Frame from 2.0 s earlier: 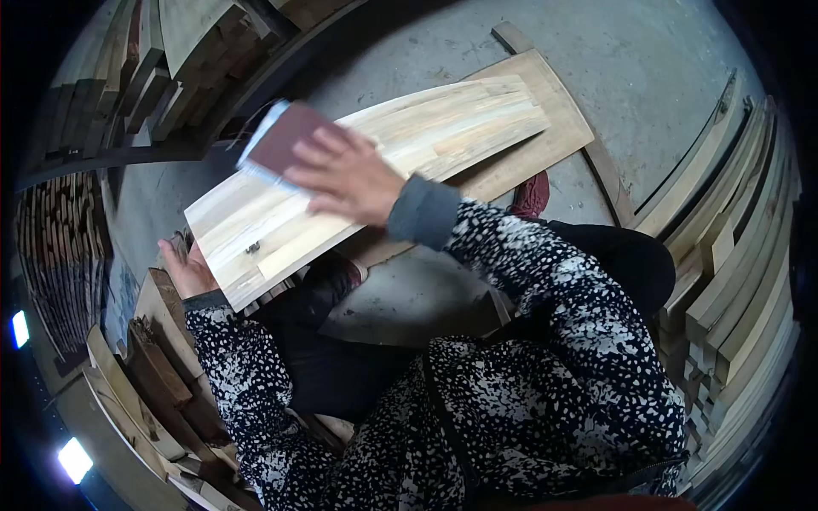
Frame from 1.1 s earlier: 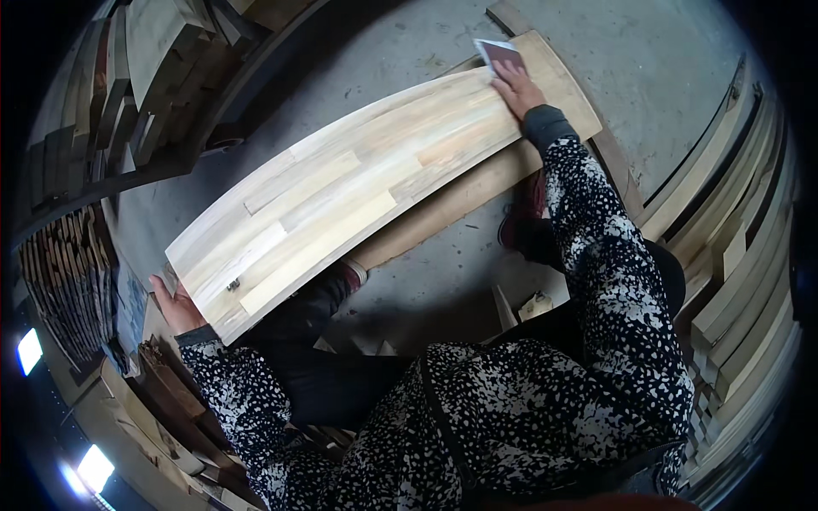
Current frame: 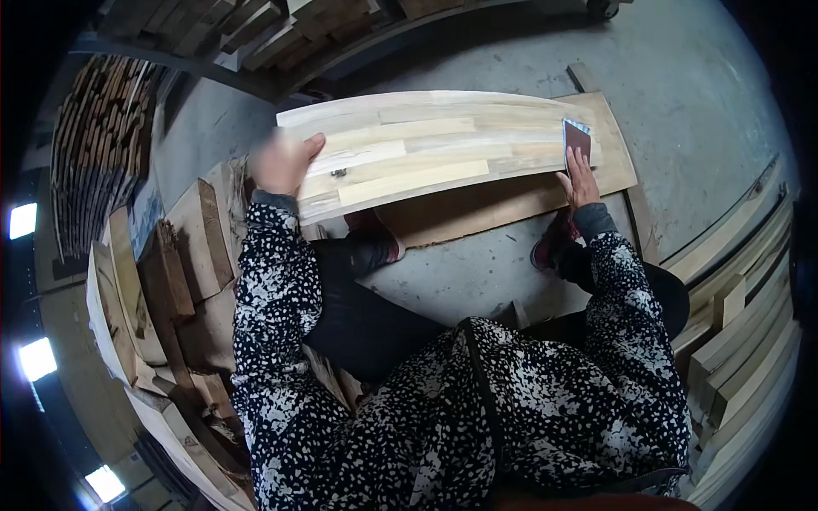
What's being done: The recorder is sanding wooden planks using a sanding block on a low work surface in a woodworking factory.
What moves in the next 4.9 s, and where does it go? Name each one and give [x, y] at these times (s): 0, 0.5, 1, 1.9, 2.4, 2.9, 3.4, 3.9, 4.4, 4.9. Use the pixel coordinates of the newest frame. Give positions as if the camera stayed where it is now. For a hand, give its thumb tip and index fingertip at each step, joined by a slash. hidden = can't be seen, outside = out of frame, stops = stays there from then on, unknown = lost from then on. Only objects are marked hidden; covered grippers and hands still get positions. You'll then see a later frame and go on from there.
pale laminated plank with dark knot: [441, 147] [443, 148] [460, 155] [483, 151] [469, 143] [469, 141] [487, 146] [450, 155] [486, 138] [466, 141]
folded maroon sandpaper: [576, 143] [589, 137] [578, 122] [619, 127] [582, 104] [564, 99] [638, 124] [522, 81] [630, 124] [285, 137]
left hand: [319, 138]/[310, 130] [346, 155]/[310, 110] [356, 194]/[323, 139] [353, 187]/[321, 132] [318, 193]/[279, 142] [316, 192]/[271, 138] [339, 203]/[295, 139] [318, 187]/[276, 137] [332, 194]/[292, 141] [322, 202]/[287, 152]
right hand: [559, 174]/[567, 149] [573, 151]/[584, 136] [570, 138]/[574, 117] [604, 129]/[606, 118] [566, 125]/[562, 103] [557, 138]/[546, 110] [627, 121]/[628, 116] [486, 153]/[469, 109] [620, 119]/[623, 120] [299, 229]/[261, 179]

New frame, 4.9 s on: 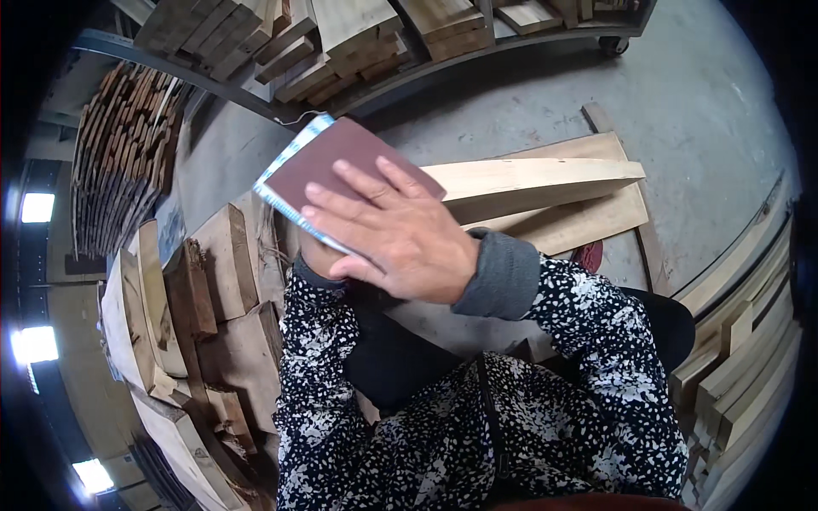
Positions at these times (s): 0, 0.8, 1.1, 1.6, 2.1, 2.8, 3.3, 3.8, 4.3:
pale laminated plank with dark knot: [492, 189] [481, 186] [479, 215] [474, 226] [470, 135] [474, 33] [459, 11] outside [450, 14]
folded maroon sandpaper: [345, 181] [604, 228] [589, 238] stops
left hand: [361, 238]/[332, 189] [343, 186]/[346, 183] [353, 230]/[357, 223] [392, 367]/[392, 341] [461, 309]/[461, 283] [493, 141]/[493, 137] [465, 79]/[468, 83] [419, 27]/[418, 34] [411, 12]/[414, 18]
right hand: [343, 261]/[311, 213] [570, 231]/[591, 216] [562, 211]/[529, 217] [530, 182]/[523, 173] [490, 86]/[480, 89] [547, 129]/[540, 128] [513, 70]/[514, 73] [474, 30]/[524, 17] [464, 7]/outside

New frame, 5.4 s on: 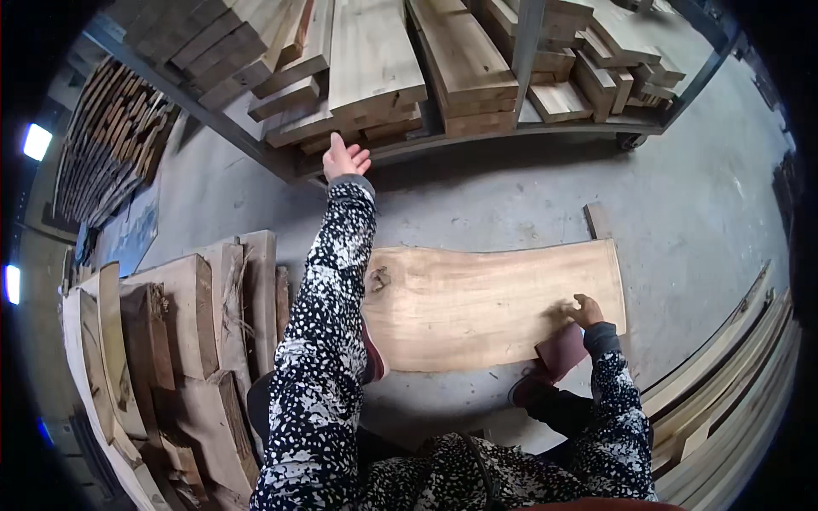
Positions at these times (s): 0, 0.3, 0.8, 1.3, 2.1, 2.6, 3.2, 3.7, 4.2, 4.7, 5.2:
pale laminated plank with light knot: [373, 45] [360, 44] [369, 47] [362, 179] [419, 386] [460, 315] [446, 308] [432, 299] [416, 298] [464, 289] [465, 297]
folded maroon sandpaper: [562, 350] [562, 350] [562, 350] [562, 350] [562, 350] [568, 343] [580, 342] [486, 314] [444, 338] [337, 343] [444, 314]
left hand: [330, 131]/[340, 142] [331, 95]/[335, 114] [360, 108]/[358, 127] [346, 324]/[357, 290] [296, 445]/[299, 406] [307, 301]/[319, 294] [274, 263]/[300, 264] [300, 255]/[320, 258] [277, 252]/[320, 255] [269, 234]/[324, 240] [253, 246]/[313, 253]
right hand: [562, 311]/[574, 294] [519, 233]/[519, 229] [422, 80]/[425, 96] [422, 318]/[414, 308] [496, 328]/[481, 317] [563, 324]/[566, 336] [589, 330]/[592, 333] [484, 312]/[490, 286] [451, 346]/[449, 318] [347, 340]/[325, 305] [411, 312]/[423, 273]

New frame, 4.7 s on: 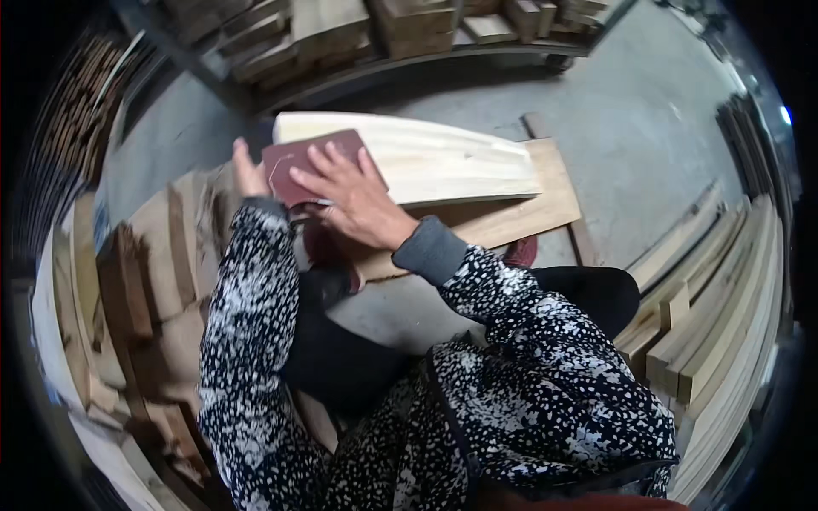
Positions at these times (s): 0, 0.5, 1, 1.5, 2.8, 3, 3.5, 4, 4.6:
pale laminated plank with light knot: [415, 160] [415, 170] [407, 176] [406, 170] [388, 179] [406, 171] [399, 176] [392, 180] [400, 178]
folded maroon sandpaper: [320, 167] [401, 161] [483, 161] [334, 201] [412, 160] [324, 156] [467, 166] [442, 181] [371, 159]
left hand: [236, 135]/[282, 145] [220, 152]/[273, 159] [227, 157]/[278, 163] [222, 144]/[270, 159] [218, 153]/[267, 166] [221, 152]/[270, 164] unknown
right hand: [319, 208]/[297, 169] [371, 185]/[377, 152] [459, 164]/[467, 151] [314, 255]/[300, 209] [383, 180]/[391, 149] [301, 202]/[294, 158] [446, 172]/[454, 158] [422, 204]/[425, 173] [344, 201]/[342, 155]

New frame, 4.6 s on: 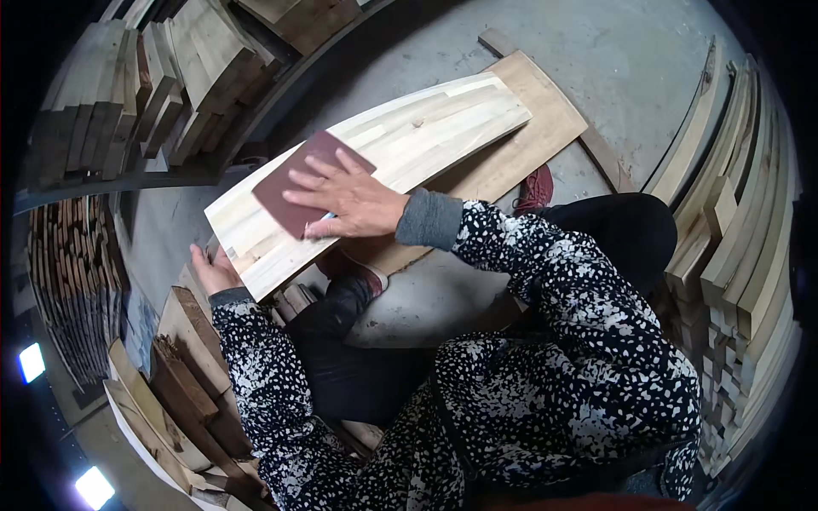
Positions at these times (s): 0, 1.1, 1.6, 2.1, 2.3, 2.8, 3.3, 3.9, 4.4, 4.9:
pale laminated plank with light knot: [377, 164] [363, 179] [368, 166] [355, 174] [371, 161] [363, 168] [365, 163] [374, 161] [365, 176] [374, 173]
folded maroon sandpaper: [313, 184] [505, 99] [404, 133] [407, 72] [482, 51] [394, 154] [327, 215] [488, 120] [464, 113] [336, 190]
left hand: [187, 246]/[233, 229] [180, 258]/[220, 244] [193, 241]/[230, 229] [199, 231]/[238, 221] [204, 223]/[245, 213] [202, 225]/[243, 213] [205, 222]/[244, 210] [199, 232]/[233, 223] [191, 250]/[215, 243] [188, 253]/[216, 249]
right hand: [314, 230]/[296, 183] [479, 101]/[493, 86] [378, 203]/[367, 149] [446, 29]/[431, 17] [512, 41]/[499, 28] [391, 207]/[385, 144] [340, 275]/[309, 210] [466, 143]/[474, 114] [452, 132]/[456, 102] [341, 240]/[311, 196]

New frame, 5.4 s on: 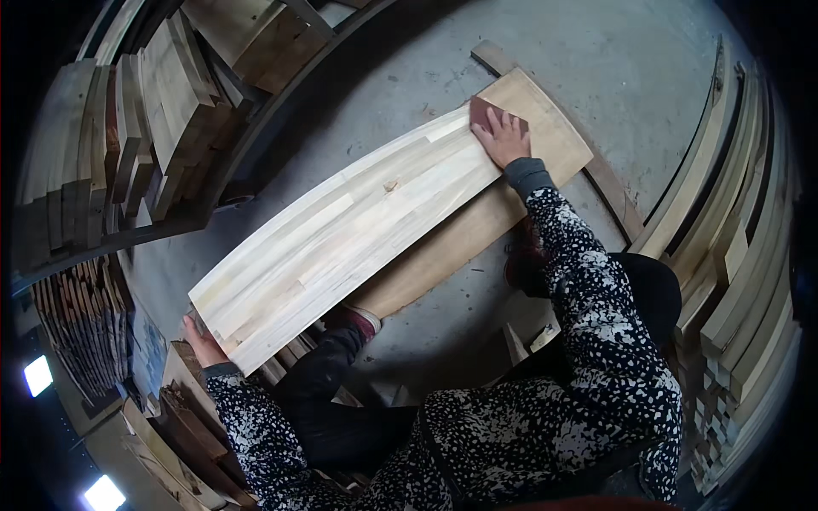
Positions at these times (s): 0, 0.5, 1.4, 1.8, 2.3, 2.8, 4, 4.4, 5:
pale laminated plank with light knot: [358, 224] [358, 226] [355, 224] [353, 222] [344, 232] [334, 239] [299, 356] [303, 357] [303, 348]
folded maroon sandpaper: [498, 121] [384, 147] [410, 175] [425, 168] [446, 160] [233, 306] [495, 165] [476, 98] [406, 153]
left hand: [183, 318]/[209, 304] [182, 321]/[209, 307] [182, 319]/[204, 304] [181, 314]/[211, 301] [184, 311]/[215, 291] [182, 313]/[223, 280] [259, 365]/[207, 323] [265, 364]/[213, 318] [261, 353]/[214, 314]
right hand: [467, 130]/[482, 107] [385, 185]/[369, 141] [398, 211]/[391, 163] [402, 196]/[413, 152] [434, 186]/[439, 152] [261, 340]/[227, 296] [505, 152]/[496, 151] [496, 115]/[494, 94] [425, 173]/[403, 148]

